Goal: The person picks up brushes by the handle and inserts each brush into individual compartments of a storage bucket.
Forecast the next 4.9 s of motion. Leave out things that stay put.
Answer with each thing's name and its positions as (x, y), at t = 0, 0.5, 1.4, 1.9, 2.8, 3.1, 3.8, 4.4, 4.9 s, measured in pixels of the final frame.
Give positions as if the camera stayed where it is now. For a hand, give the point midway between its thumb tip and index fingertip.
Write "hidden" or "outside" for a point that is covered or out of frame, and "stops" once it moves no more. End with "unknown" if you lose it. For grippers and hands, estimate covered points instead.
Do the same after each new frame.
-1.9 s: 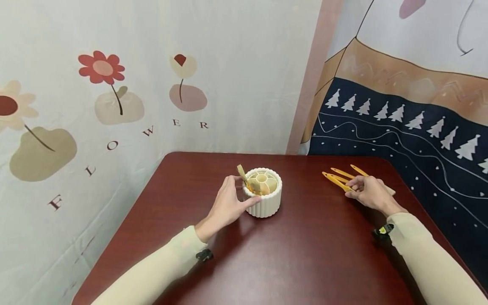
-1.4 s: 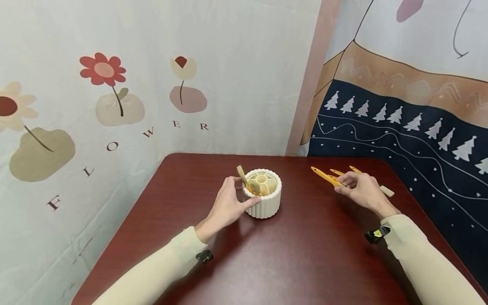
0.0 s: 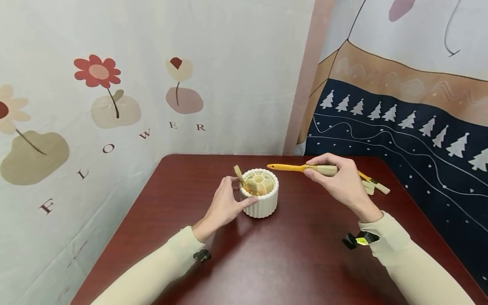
yellow-handled brush: (306, 169) (300, 164) (282, 168) (276, 174) (270, 183) (268, 184) (266, 187) stops
right hand: (301, 168) (295, 162) (275, 166) (270, 176) (264, 190) stops

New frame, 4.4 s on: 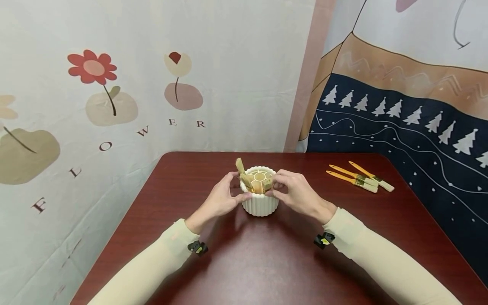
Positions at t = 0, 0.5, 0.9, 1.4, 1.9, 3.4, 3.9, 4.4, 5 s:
yellow-handled brush: (355, 181) (355, 181) (355, 181) (355, 181) (355, 181) (355, 181) (353, 181) (347, 181) (346, 174)
left hand: (239, 184) (240, 184) (239, 183) (242, 191) (246, 192) (243, 192) stops
right hand: (263, 194) (263, 191) (267, 188) (282, 181) (301, 175) (348, 180) (349, 185) (343, 185) (340, 177)

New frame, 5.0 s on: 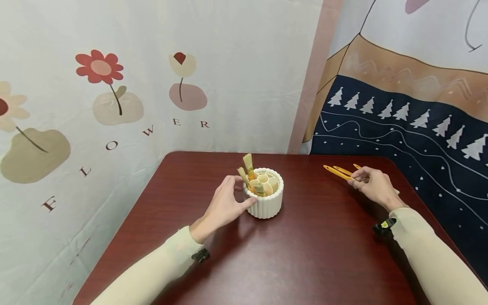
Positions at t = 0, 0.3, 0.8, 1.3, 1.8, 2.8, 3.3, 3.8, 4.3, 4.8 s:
yellow-handled brush: (350, 178) (346, 176) (339, 170) (332, 166) (315, 166) (277, 172) (276, 180) (273, 183) (272, 185) (271, 187)
right hand: (344, 180) (340, 174) (337, 167) (329, 161) (312, 163) (274, 173) (270, 183) (269, 187) (269, 192) (267, 191)

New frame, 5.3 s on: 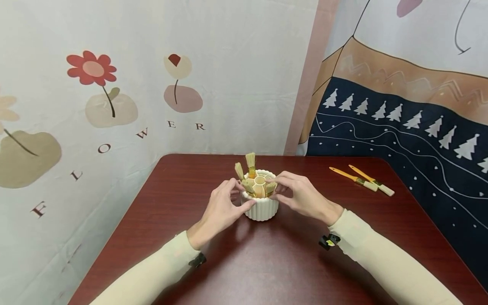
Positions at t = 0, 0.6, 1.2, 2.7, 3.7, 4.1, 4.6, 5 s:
yellow-handled brush: (249, 189) (247, 188) (245, 187) (241, 184) (240, 181) (239, 178) stops
yellow-handled brush: (269, 189) (266, 189) (263, 193) (255, 193) (252, 193) (246, 191) stops
yellow-handled brush: (356, 180) (356, 180) (356, 180) (356, 180) (353, 182) (353, 181) (350, 180) (342, 177)
yellow-handled brush: (252, 167) (253, 166) (256, 166) (259, 166) (262, 167) stops
yellow-handled brush: (241, 175) (241, 173) (243, 172) (245, 170) (246, 169) stops
right hand: (263, 192) (276, 188) (299, 183) (349, 179) (352, 180) (352, 181) (347, 180) (339, 175)

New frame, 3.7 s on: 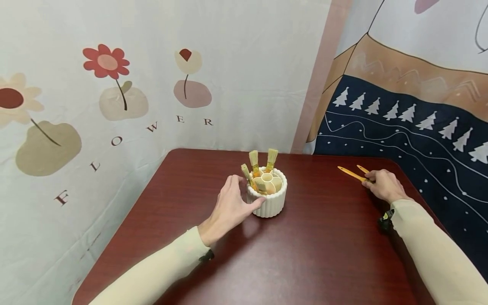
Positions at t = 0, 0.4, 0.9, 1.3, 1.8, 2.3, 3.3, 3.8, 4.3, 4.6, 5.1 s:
yellow-handled brush: (363, 180) (362, 180) (360, 177) (354, 174) (340, 169) (331, 168) (311, 169) (301, 170) (292, 173) (288, 174) (281, 177)
right hand: (360, 180) (359, 181) (355, 180) (347, 175) (336, 169) (326, 169) (308, 167) (296, 170) (287, 172) (282, 176) (275, 181)

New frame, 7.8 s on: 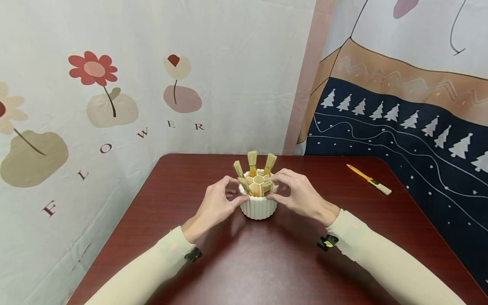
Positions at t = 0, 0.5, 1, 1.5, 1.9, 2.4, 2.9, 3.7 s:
yellow-handled brush: (371, 180) (371, 180) (371, 180) (371, 180) (371, 180) (373, 181) (369, 181) (362, 173)
right hand: (261, 191) (282, 184) (314, 177) (342, 174) (363, 178) (368, 181) (367, 183) (356, 172)

